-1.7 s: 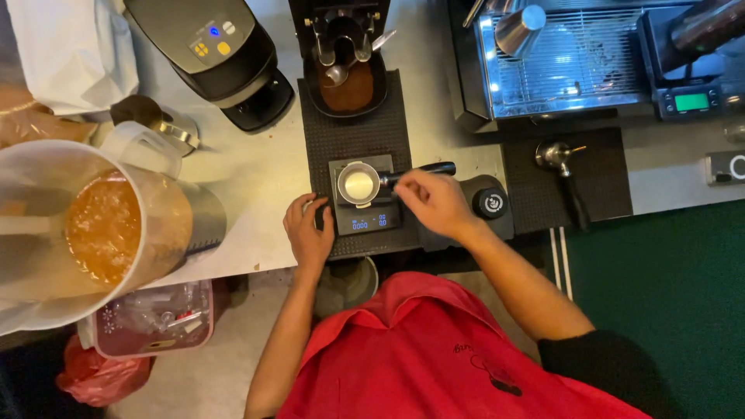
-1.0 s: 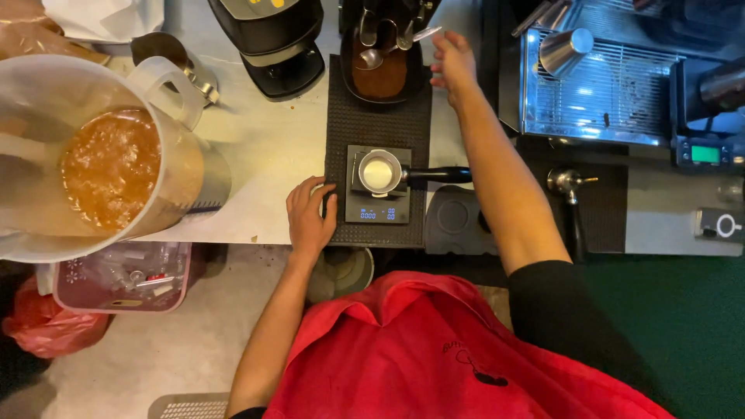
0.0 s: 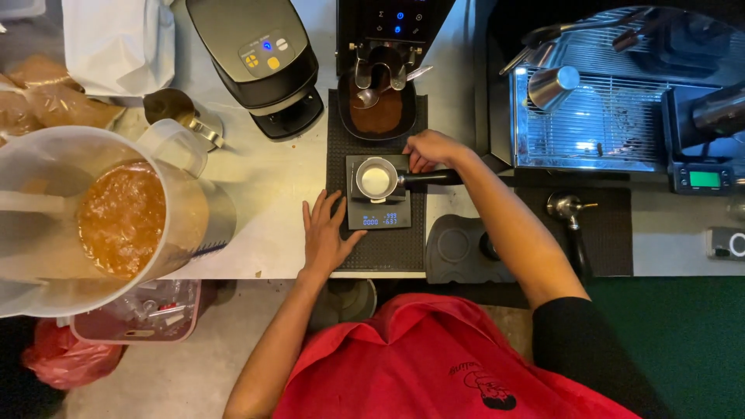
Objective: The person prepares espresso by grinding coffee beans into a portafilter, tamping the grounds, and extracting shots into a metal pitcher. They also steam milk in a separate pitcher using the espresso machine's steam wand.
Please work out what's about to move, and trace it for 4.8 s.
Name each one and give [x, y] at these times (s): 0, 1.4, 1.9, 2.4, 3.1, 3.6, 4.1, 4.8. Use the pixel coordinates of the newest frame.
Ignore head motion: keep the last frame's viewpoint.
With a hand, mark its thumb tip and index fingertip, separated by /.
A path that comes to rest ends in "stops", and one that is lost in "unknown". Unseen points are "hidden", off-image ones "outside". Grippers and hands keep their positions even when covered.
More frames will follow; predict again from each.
metal spoon: [389, 88] [408, 98] [413, 97] [414, 103] [417, 119] [430, 121] [400, 120] [418, 162]
left hand: [365, 229]/[345, 200] [337, 207]/[324, 188] [338, 206]/[326, 191] stops
right hand: [407, 146]/[405, 153] [417, 119]/[409, 107] [427, 102]/[416, 93] [443, 101]/[434, 99] [455, 112]/[443, 110] [465, 134]/[453, 125] [427, 115]/[418, 113] [458, 165]/[446, 157]

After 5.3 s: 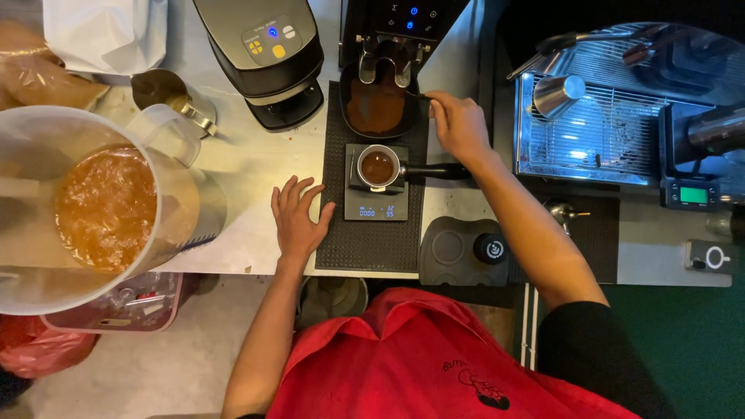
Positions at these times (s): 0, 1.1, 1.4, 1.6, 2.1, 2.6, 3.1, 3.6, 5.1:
metal spoon: [416, 97] [426, 150] [418, 100] [396, 102] [405, 110] [433, 119] [392, 119] [417, 131] [404, 115]
right hand: [431, 102]/[424, 97] [468, 163]/[457, 152] [441, 109]/[432, 104] [424, 103]/[412, 96] [442, 111]/[431, 107] [474, 130]/[461, 121] [430, 117]/[419, 114] [463, 131]/[449, 123] [445, 110]/[435, 105]

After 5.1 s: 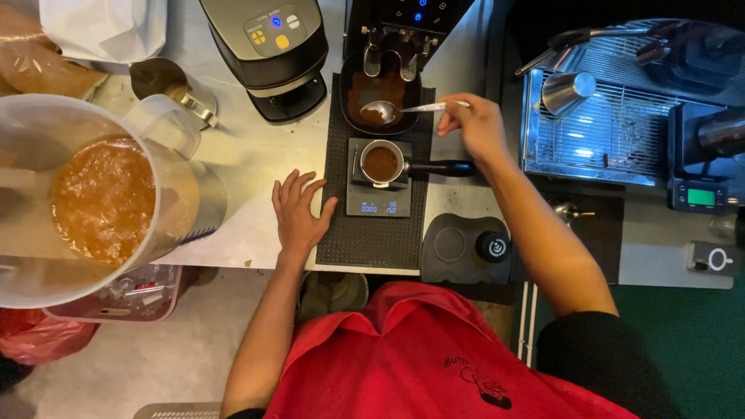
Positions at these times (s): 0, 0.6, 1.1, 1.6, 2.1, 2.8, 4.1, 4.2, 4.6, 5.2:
portafilter with black handle: [406, 166] [406, 166] [406, 166] [406, 166] [406, 166] [406, 166] [406, 166] [410, 167] [454, 209] [454, 304]
metal spoon: [407, 109] [448, 119] [414, 97] [401, 106] [434, 150] [414, 104] [397, 89] stops
metal dosing ring: [382, 161] [382, 161] [382, 161] [382, 161] [382, 161] [382, 161] [382, 161] [382, 161] [435, 185] [451, 277]
left hand: [336, 198]/[324, 183] [337, 198]/[325, 183] [337, 199]/[325, 184] [337, 198]/[325, 184] [338, 198]/[326, 183] [338, 199]/[325, 184] [338, 199]/[327, 185] [339, 200]/[327, 186] [337, 199]/[327, 184] [471, 313]/[481, 267]
right hand: [449, 106]/[440, 100] [497, 135]/[484, 126] [442, 96]/[434, 95] [439, 103]/[428, 99] [477, 165]/[466, 157] [443, 104]/[434, 102] [437, 135]/[441, 126] [422, 150]/[436, 166] [462, 203]/[465, 239] [454, 320]/[442, 333]

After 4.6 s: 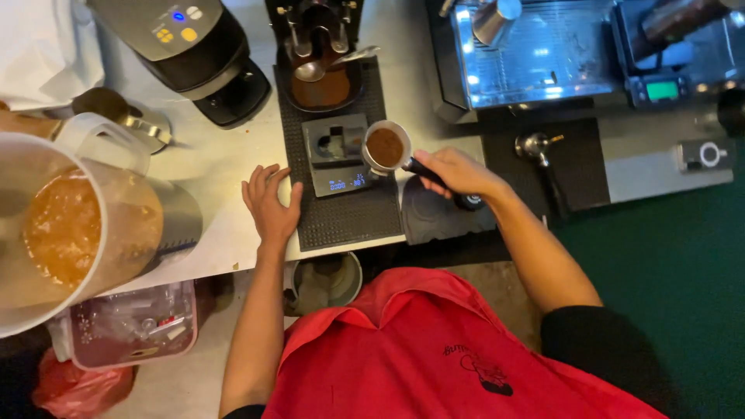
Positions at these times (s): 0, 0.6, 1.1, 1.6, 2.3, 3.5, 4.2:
portafilter with black handle: [409, 162] [445, 261] [451, 259] [444, 259] [449, 256] [450, 258] [240, 113]
metal dosing ring: [387, 144] [438, 236] [454, 233] [431, 187] stops
round black coffee distributor with white logo: [470, 198] [470, 198] [470, 198] [472, 193] [447, 243] [468, 210] [468, 210]
left hand: [301, 184]/[289, 173] [456, 261]/[453, 214] [477, 256]/[472, 206] [471, 214]/[481, 178] [453, 266]/[448, 230] [501, 263]/[505, 229] [322, 222]/[286, 198]
right hand: [414, 154]/[429, 189] [449, 276]/[441, 292] [458, 272]/[457, 288] [457, 268]/[457, 281] [461, 269]/[463, 284] [466, 278]/[472, 286] [235, 134]/[252, 139]

